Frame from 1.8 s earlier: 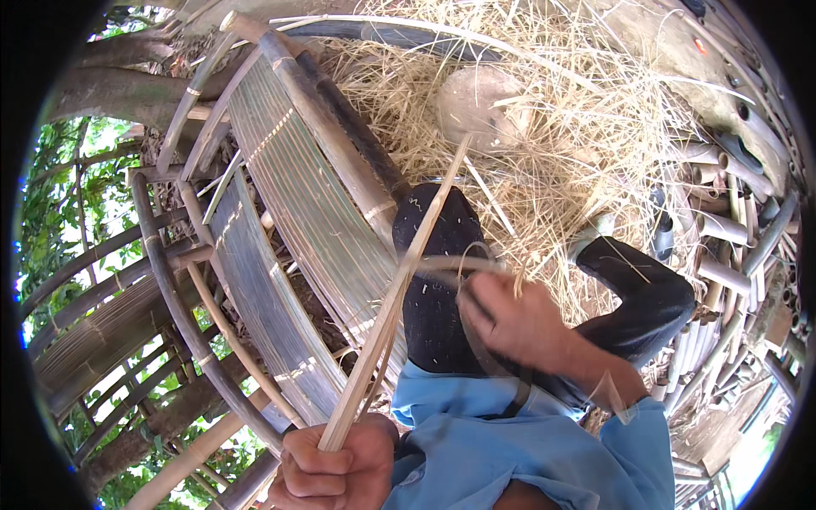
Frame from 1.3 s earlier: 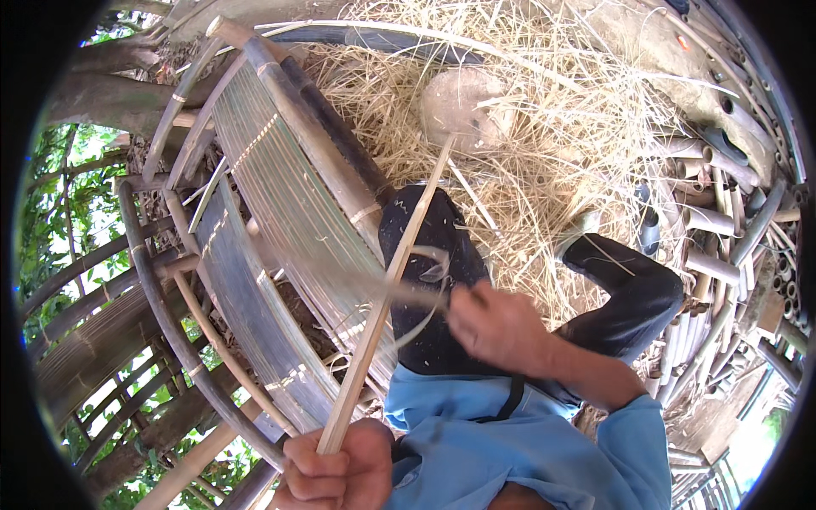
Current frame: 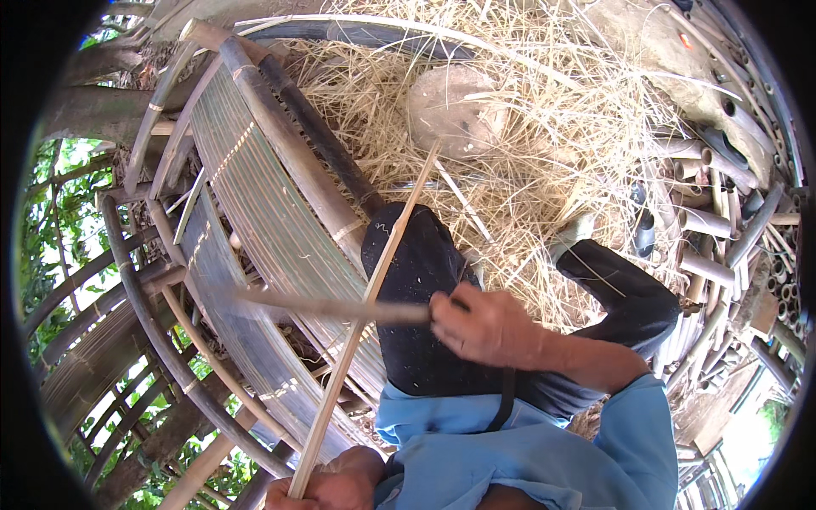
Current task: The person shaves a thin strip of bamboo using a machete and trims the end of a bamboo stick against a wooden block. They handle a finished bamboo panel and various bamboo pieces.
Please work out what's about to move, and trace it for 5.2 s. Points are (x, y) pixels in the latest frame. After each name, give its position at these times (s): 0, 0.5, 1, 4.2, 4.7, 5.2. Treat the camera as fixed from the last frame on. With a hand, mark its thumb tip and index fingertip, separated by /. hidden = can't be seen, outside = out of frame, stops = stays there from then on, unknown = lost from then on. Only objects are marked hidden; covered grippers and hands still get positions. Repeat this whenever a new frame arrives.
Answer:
machete with black handle: (351, 310) (461, 160) (469, 200) (461, 126) (446, 119) (466, 113)
long thin bamboo strip: (366, 306) (368, 286) (361, 314) hidden hidden hidden
right hand: (440, 314)/(442, 298) (494, 198)/(499, 189) (495, 230)/(506, 221) (484, 163)/(497, 158) (481, 163)/(495, 153) (490, 162)/(505, 155)

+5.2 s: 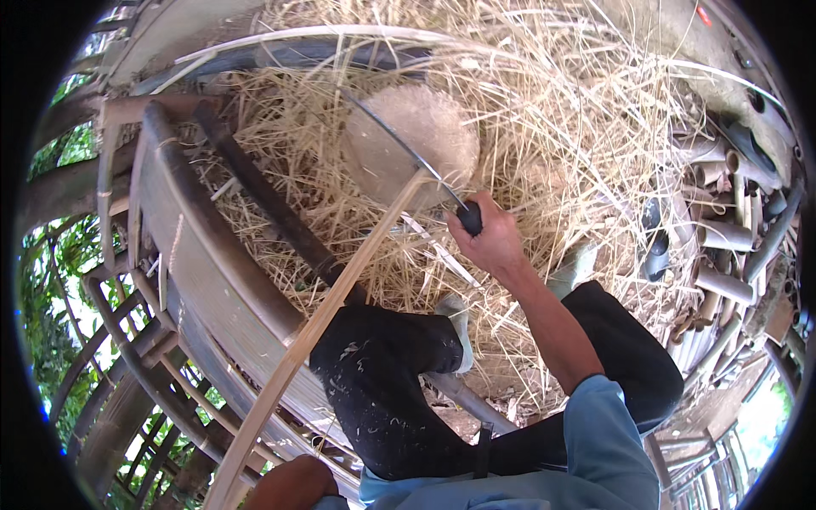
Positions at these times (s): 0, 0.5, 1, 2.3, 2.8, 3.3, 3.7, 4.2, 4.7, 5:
machete with black handle: (414, 156) (305, 235) (607, 259) (573, 157) (516, 170) (518, 198) (509, 194) (338, 236) (267, 377) (243, 331)
long thin bamboo strip: hidden (162, 499) (184, 489) hidden (246, 396) (248, 375) (244, 360) (257, 349) (327, 429) (346, 417)
right hand: (451, 219)/(471, 206) (401, 344)/(417, 304) (514, 350)/(547, 318) (541, 236)/(561, 239) (518, 235)/(543, 229) (520, 256)/(545, 256) (515, 253)/(540, 252) (417, 309)/(449, 297) (292, 393)/(282, 373) (286, 354)/(279, 326)

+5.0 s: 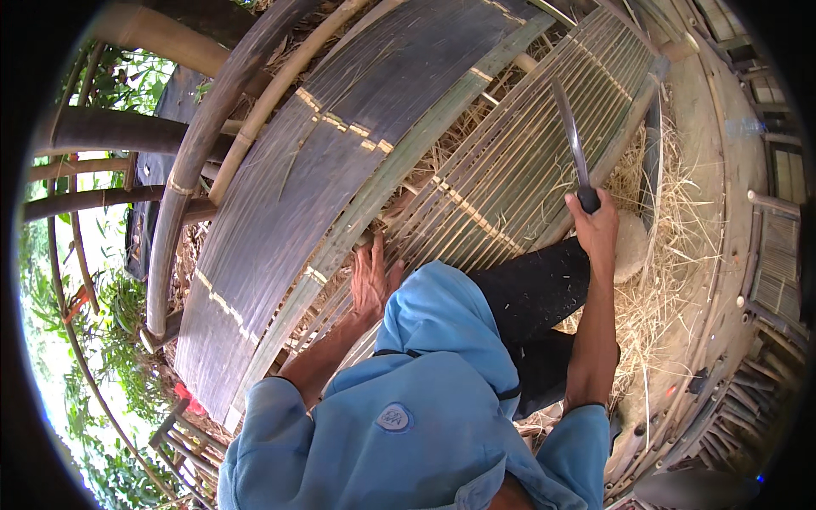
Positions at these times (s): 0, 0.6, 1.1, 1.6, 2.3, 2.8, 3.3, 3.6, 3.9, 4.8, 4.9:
long thin bamboo strip: (402, 214) (422, 206) (382, 258) (390, 256) (364, 251) (370, 257) (370, 257) (370, 256) (382, 255) (378, 262) (373, 267)
narrow dark bamboo slat: hidden hidden (385, 268) (390, 266) (394, 276) (398, 280) (384, 285) (382, 280) (381, 269) (382, 271) (376, 276)
left hand: (401, 265)/(379, 230) (412, 259)/(384, 234) (353, 296)/(334, 296) (290, 396)/(290, 392) (299, 395)/(292, 392) (292, 394)/(299, 398) (264, 472)/(269, 478) (272, 425)/(264, 431) (320, 341)/(294, 341) (299, 327)/(291, 330) (300, 329)/(290, 330)
right hand: (569, 196)/(588, 194) (529, 177)/(539, 152) (409, 232)/(406, 208) (406, 236)/(420, 210) (403, 228)/(404, 203) (421, 248)/(433, 225) (421, 244)/(434, 222) (418, 235)/(417, 201) (420, 224)/(427, 188) (430, 218)/(449, 183) (430, 218)/(448, 183)

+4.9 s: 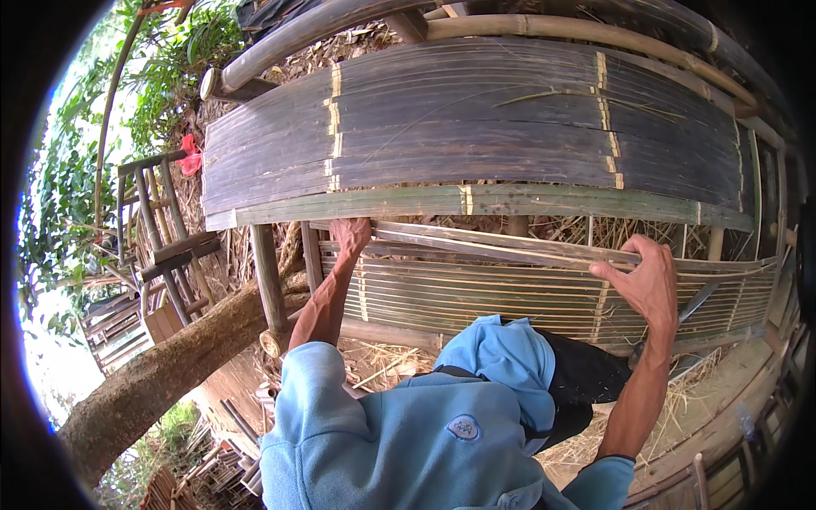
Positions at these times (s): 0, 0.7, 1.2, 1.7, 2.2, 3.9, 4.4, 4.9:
machete with black handle: (692, 306) (692, 306) (689, 309) (689, 327) (689, 328) (585, 495) (583, 494) (595, 437)
long thin bamboo strip: (504, 237) (603, 243) (603, 243) (603, 243) (603, 243) hidden hidden hidden
left hand: (366, 203)/(353, 192) (390, 218)/(381, 217) (466, 248)/(461, 221) (603, 473)/(614, 474) outside unknown
right hand: (597, 270)/(630, 264) (615, 256)/(632, 233) (641, 323)/(672, 325) (659, 333)/(658, 334) (656, 341)/(651, 339) (564, 468)/(564, 469) (560, 468)/(562, 472) (560, 418)/(566, 425)

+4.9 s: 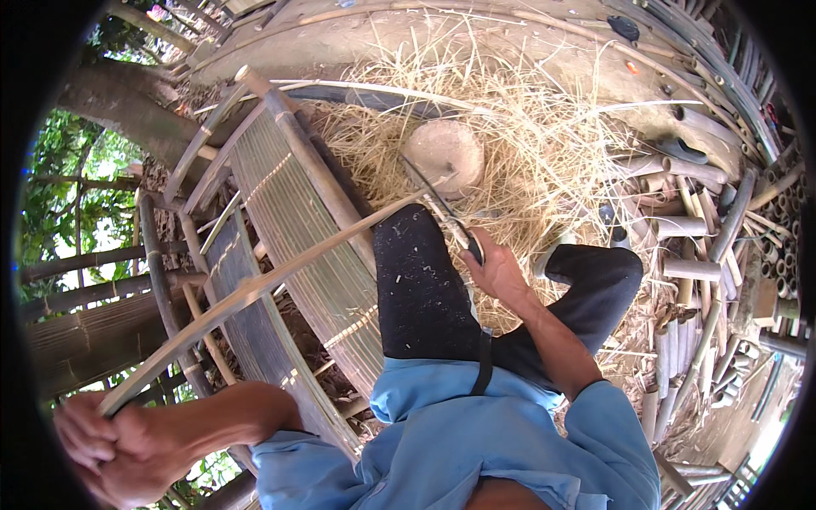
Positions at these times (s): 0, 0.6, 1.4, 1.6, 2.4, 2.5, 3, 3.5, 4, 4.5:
machete with black handle: (442, 208) (322, 223) (395, 244) (325, 281) (397, 240) (402, 233) (441, 202) (483, 198) (399, 221) (354, 275)
long thin bamboo strip: (261, 286) (308, 312) (299, 323) (307, 319) (322, 301) (323, 299) (333, 296) (323, 292) (337, 308) (343, 321)
right hand: (469, 255)/(475, 231) (419, 296)/(434, 260) (431, 280)/(442, 263) (412, 309)/(419, 283) (439, 255)/(441, 243) (449, 242)/(451, 230) (456, 225)/(459, 215) (505, 228)/(510, 219) (438, 267)/(451, 243) (424, 288)/(440, 276)

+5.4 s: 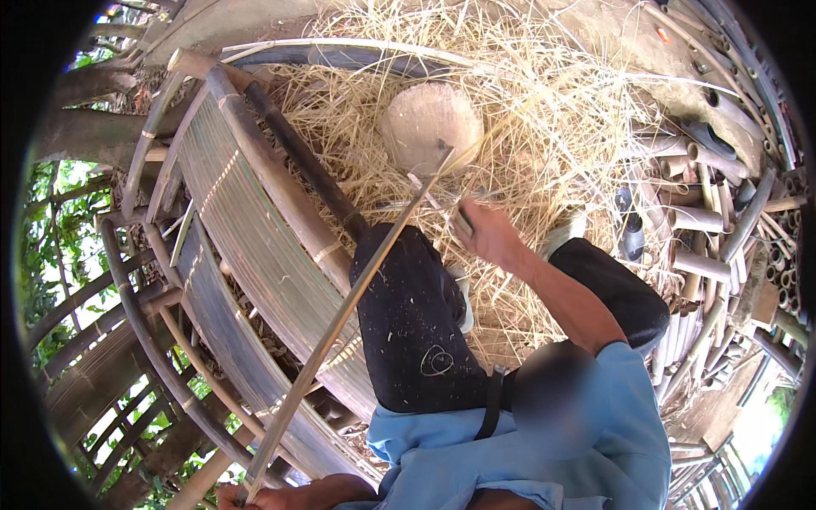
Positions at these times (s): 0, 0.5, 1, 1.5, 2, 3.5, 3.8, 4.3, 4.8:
machete with black handle: (436, 204) (488, 178) (283, 400) (451, 241) (428, 195) (311, 375) (359, 283) (426, 164) (451, 192)
long thin bamboo strip: (312, 363) (312, 358) (293, 422) (296, 421) (298, 356) (304, 426) (319, 395) (319, 332) (313, 314)
right hand: (457, 225)/(468, 215) (504, 217)/(515, 207) (401, 400)/(405, 379) (472, 287)/(485, 278) (452, 228)/(464, 220) (427, 366)/(431, 349) (441, 285)/(454, 273) (453, 206)/(463, 194) (480, 209)/(489, 200)

